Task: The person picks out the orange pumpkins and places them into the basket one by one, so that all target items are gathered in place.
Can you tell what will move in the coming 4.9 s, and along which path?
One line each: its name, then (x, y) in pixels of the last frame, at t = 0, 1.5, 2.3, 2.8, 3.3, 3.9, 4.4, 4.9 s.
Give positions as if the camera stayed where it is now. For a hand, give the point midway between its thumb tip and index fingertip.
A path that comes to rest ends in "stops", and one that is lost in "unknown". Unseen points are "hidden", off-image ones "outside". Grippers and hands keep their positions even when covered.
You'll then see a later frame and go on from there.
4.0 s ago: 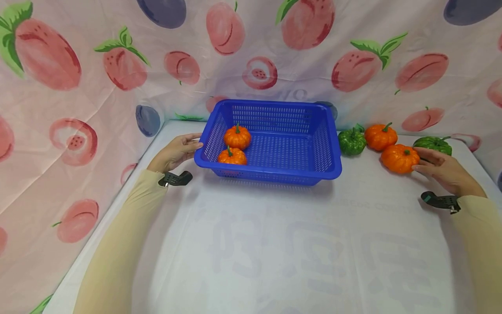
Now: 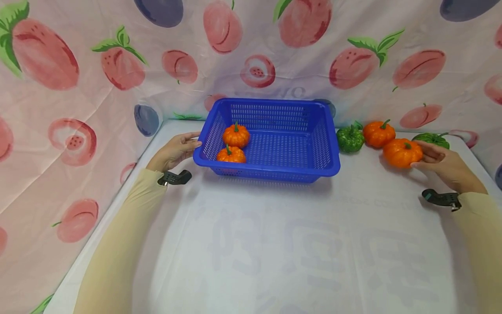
large orange pumpkin: (402, 154) (417, 126) (400, 115) (382, 110) (364, 103) (343, 103) (325, 107) (310, 113)
right hand: (410, 150) (426, 122) (411, 110) (392, 104) (372, 100) (350, 98) (333, 102) (317, 108)

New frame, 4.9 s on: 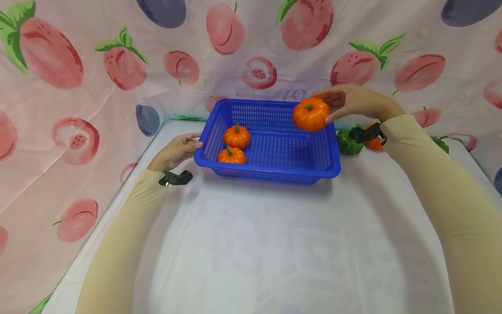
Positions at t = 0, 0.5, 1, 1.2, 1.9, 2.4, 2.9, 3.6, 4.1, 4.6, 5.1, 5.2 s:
large orange pumpkin: (311, 115) (298, 120) (286, 127) (282, 129) (272, 136) (267, 144) (265, 148) (263, 154) (262, 156) stops
right hand: (318, 110) (304, 115) (292, 122) (288, 123) (276, 131) (271, 138) unknown

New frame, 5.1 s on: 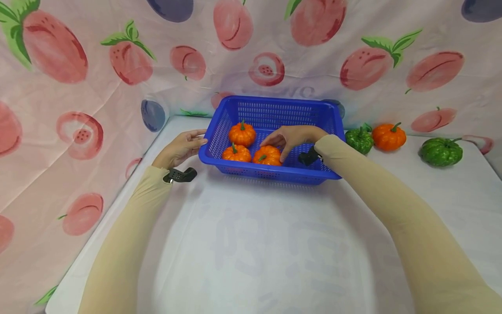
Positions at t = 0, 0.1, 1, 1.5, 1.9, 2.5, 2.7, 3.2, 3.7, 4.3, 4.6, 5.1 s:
right hand: (270, 154) (270, 154) (271, 153) (272, 154) (272, 154) (273, 154) (273, 154) (272, 154) (272, 152) (273, 142) (272, 136) (274, 125)

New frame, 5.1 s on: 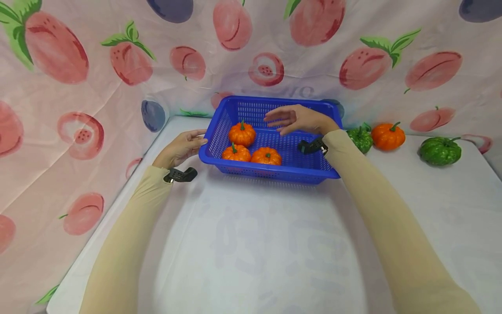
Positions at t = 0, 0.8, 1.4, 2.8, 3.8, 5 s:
right hand: (273, 125) (289, 112) (306, 106) (366, 104) (402, 110) (407, 120)

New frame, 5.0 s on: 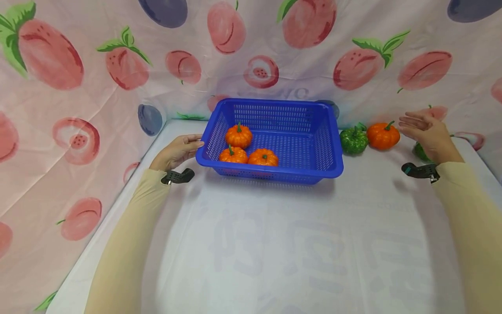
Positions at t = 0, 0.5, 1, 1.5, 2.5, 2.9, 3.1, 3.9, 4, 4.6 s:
right hand: (401, 120) (401, 122) (398, 125) (395, 127) (390, 129) (388, 131) stops

